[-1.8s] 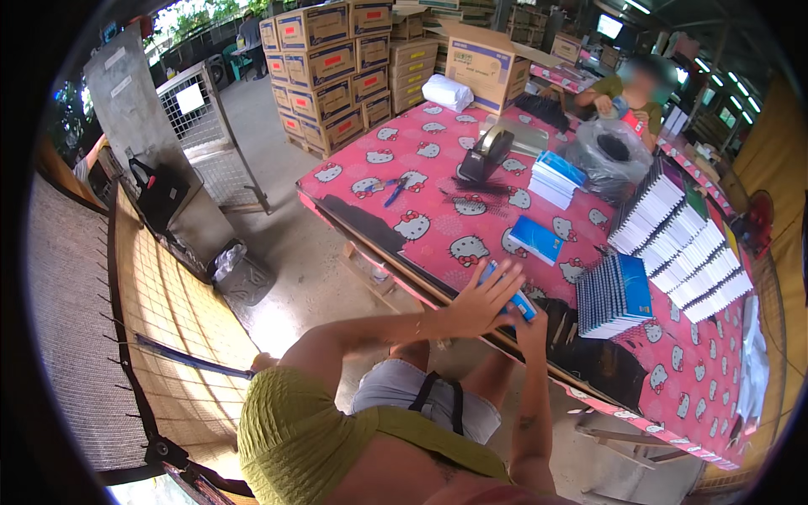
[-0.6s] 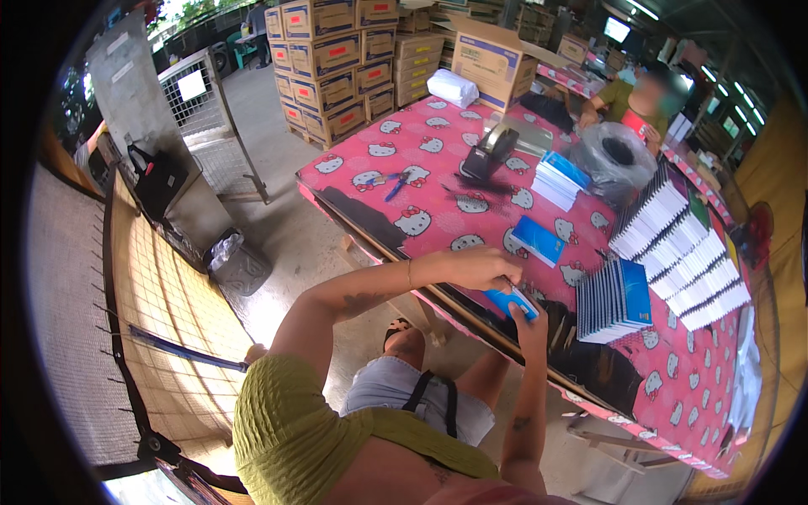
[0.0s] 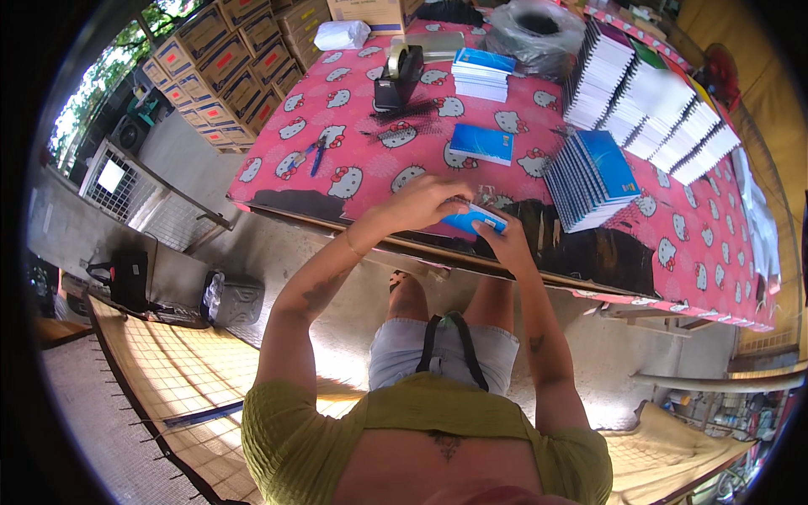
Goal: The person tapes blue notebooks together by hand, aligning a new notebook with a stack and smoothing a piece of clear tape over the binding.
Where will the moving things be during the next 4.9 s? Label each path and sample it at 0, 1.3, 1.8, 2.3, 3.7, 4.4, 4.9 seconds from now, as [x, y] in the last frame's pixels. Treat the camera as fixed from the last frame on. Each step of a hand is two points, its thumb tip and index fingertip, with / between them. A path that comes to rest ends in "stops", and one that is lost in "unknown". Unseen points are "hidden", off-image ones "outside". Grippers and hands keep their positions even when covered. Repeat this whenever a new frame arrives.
blue notebook: [475, 220] [478, 220] [484, 218] [485, 214] [486, 226] [500, 216] [628, 144]
left hand: [465, 212]/[470, 197] [474, 225]/[467, 186] [489, 221]/[467, 168] [477, 219]/[484, 192] [483, 215]/[488, 208] [482, 213]/[498, 198] [616, 125]/[617, 107]
right hand: [475, 224]/[475, 213] [474, 225]/[474, 212] [474, 224]/[475, 207] [472, 222]/[474, 205] [505, 222]/[504, 214] [512, 213]/[519, 205] [646, 158]/[646, 139]

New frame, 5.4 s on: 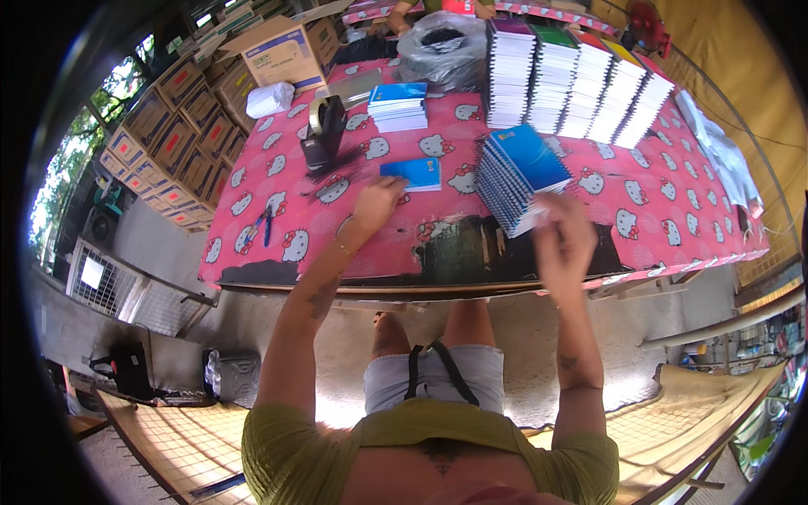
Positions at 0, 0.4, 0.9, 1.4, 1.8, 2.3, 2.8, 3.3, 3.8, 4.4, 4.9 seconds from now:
blue notebook: [410, 173] [445, 237] [429, 234] [423, 240] [422, 252] [425, 254] [423, 256] [431, 254] [433, 247] [444, 254] [438, 248]
left hand: [401, 192]/[405, 181] [429, 214]/[435, 206] [370, 200]/[371, 189] [379, 231]/[378, 219] [402, 244]/[398, 233] [421, 258]/[402, 223] [409, 246]/[409, 235] [429, 256]/[401, 213] [443, 269]/[422, 225] [451, 252]/[430, 206] [445, 258]/[443, 230]
right hand: [541, 218]/[538, 200] [459, 239]/[468, 214] [441, 240]/[439, 226] [439, 243]/[437, 231] [445, 249]/[442, 238] [437, 251]/[435, 239] [443, 251]/[439, 239] [438, 250]/[434, 237] [437, 248]/[432, 236] [435, 258]/[430, 245] [432, 257]/[431, 249]

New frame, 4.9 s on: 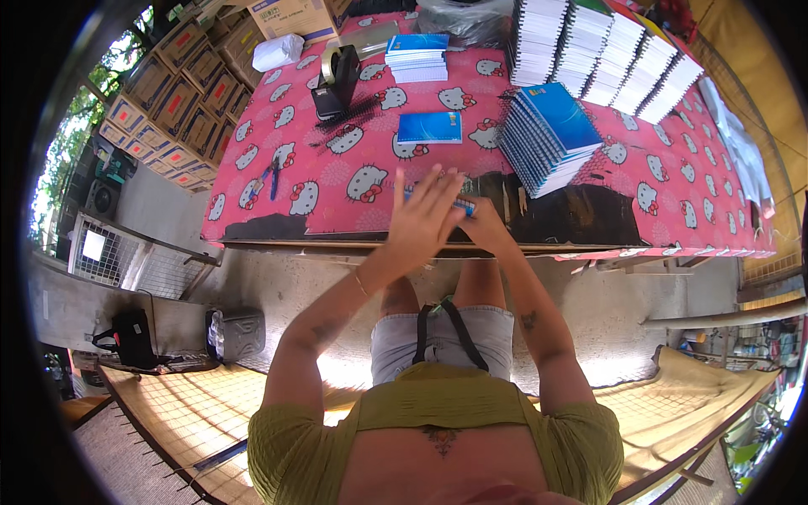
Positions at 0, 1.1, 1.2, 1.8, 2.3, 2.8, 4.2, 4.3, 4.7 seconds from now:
blue notebook: [454, 203] [547, 72] [567, 107] [556, 111] stops
blue notebook: [429, 126] [429, 126] [429, 126] [429, 126] [430, 128] [474, 190] [433, 194] [429, 196] [440, 198]
left hand: [461, 215]/[461, 184] [532, 104]/[548, 91] [542, 125]/[556, 119] [539, 110]/[503, 98] [461, 138]/[458, 116] [459, 184]/[466, 172] [377, 180]/[382, 180] [378, 178]/[377, 174] [391, 187]/[392, 176]
right hand: [446, 213]/[446, 205] [601, 140]/[611, 120] [591, 141]/[592, 120] [582, 94]/[565, 83] [656, 115]/[647, 95] [475, 194]/[485, 168] [448, 201]/[440, 180] [447, 205]/[439, 185] [453, 206]/[445, 190]

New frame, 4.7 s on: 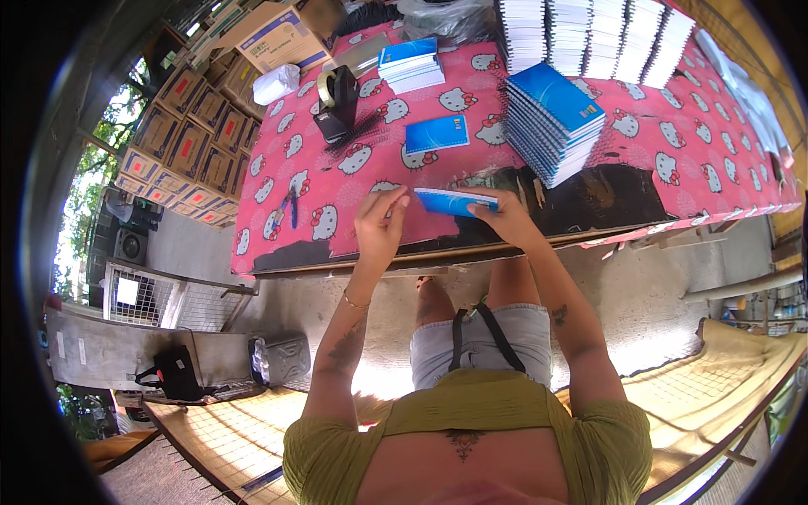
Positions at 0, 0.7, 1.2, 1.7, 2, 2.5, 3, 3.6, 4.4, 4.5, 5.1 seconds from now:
blue notebook: [456, 202] [456, 205] [456, 214] [458, 219] [453, 221] [462, 222] [451, 202] [468, 208] [469, 214] [471, 213] [569, 93]
left hand: [405, 200]/[404, 188] [420, 197]/[420, 182] [434, 197]/[419, 161] [454, 229]/[423, 184] [448, 204]/[407, 156] [470, 253]/[444, 200] [490, 262]/[473, 213] [475, 207]/[472, 196] [473, 209]/[476, 195] [471, 206]/[474, 191] [547, 71]/[541, 52]
right hand: [470, 209]/[460, 193] [469, 210]/[458, 194] [467, 215]/[458, 198] [464, 221]/[457, 201] [460, 224]/[453, 206] [457, 225]/[449, 206] [467, 208]/[459, 190] [463, 217]/[462, 199] [490, 199]/[501, 192] [490, 197]/[501, 187] [596, 88]/[592, 70]

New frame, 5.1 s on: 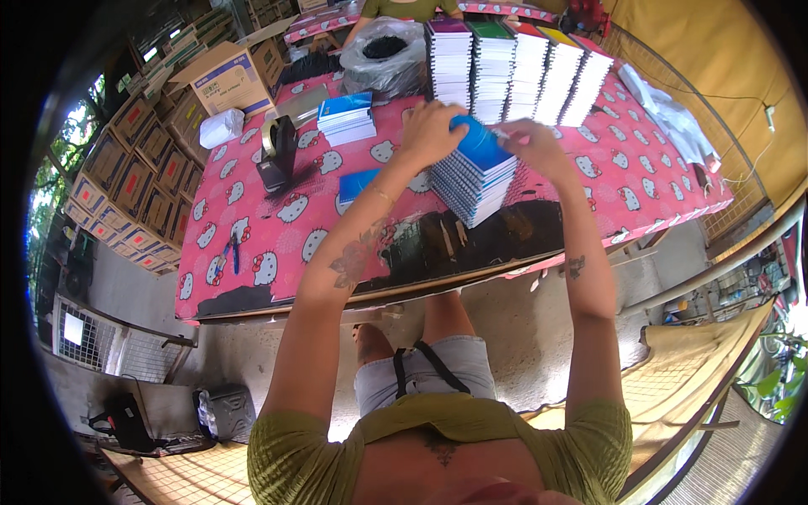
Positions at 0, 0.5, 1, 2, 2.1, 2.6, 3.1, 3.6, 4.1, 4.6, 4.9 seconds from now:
blue notebook: [480, 143] [464, 135] [465, 145] stops
blue notebook: [360, 186] [360, 186] [357, 191] [379, 245] [385, 243] [366, 245] [367, 240] [368, 243] [367, 248] [369, 252] [370, 257]
left hand: [463, 123]/[459, 106] [451, 109]/[440, 121] [367, 209]/[364, 198] [375, 242]/[380, 219] [370, 227]/[375, 207] [304, 197]/[301, 188] [331, 235]/[326, 225] [334, 245]/[330, 233] [339, 242]/[337, 231] [363, 241]/[351, 213] [376, 250]/[346, 213]
right hand: [507, 135]/[504, 118] [471, 151]/[469, 140] [416, 248]/[410, 229] [399, 234]/[404, 211] [400, 234]/[406, 211] [394, 247]/[393, 230] [385, 241]/[381, 230] [388, 242]/[384, 231] [387, 245]/[384, 235] stops

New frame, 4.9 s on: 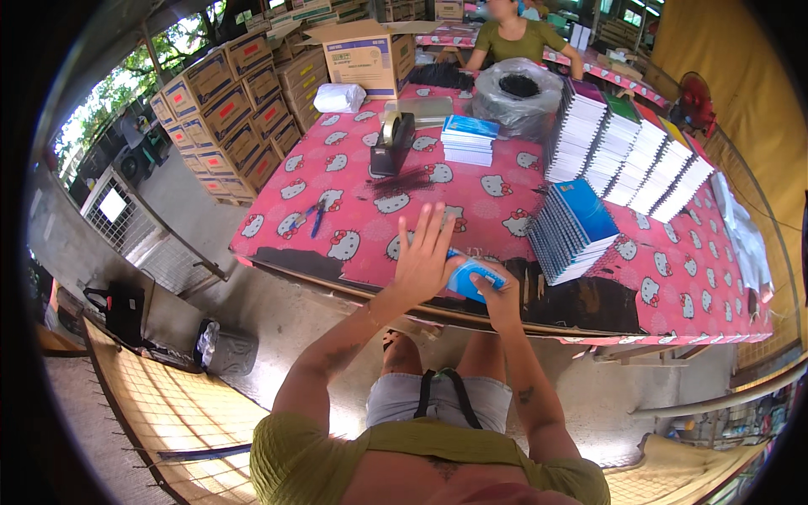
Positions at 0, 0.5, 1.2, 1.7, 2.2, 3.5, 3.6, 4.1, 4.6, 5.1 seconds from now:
blue notebook: [471, 276] [472, 286] [475, 279] [454, 272] [478, 281] [588, 172] [582, 204] stops
stack of unbound blue notebooks: [470, 135] [470, 135] [470, 135] [470, 135] [470, 135] [470, 135] [470, 135] [470, 135] [461, 138] [452, 134]
left hand: [462, 272]/[449, 227] [473, 281]/[459, 234] [471, 285]/[473, 254] [478, 313]/[474, 270] [474, 277]/[477, 267] [572, 200]/[583, 193] [568, 219]/[578, 213] [479, 169]/[471, 156] [432, 123]/[426, 130] [435, 125]/[431, 134]
right hand: [474, 274]/[474, 263] [470, 282]/[471, 267] [470, 285]/[467, 274] [468, 285]/[466, 268] [473, 287]/[475, 272] [608, 236]/[626, 217] [602, 239]/[614, 219] [498, 242]/[507, 209] [456, 158]/[487, 153] [461, 161]/[474, 149]

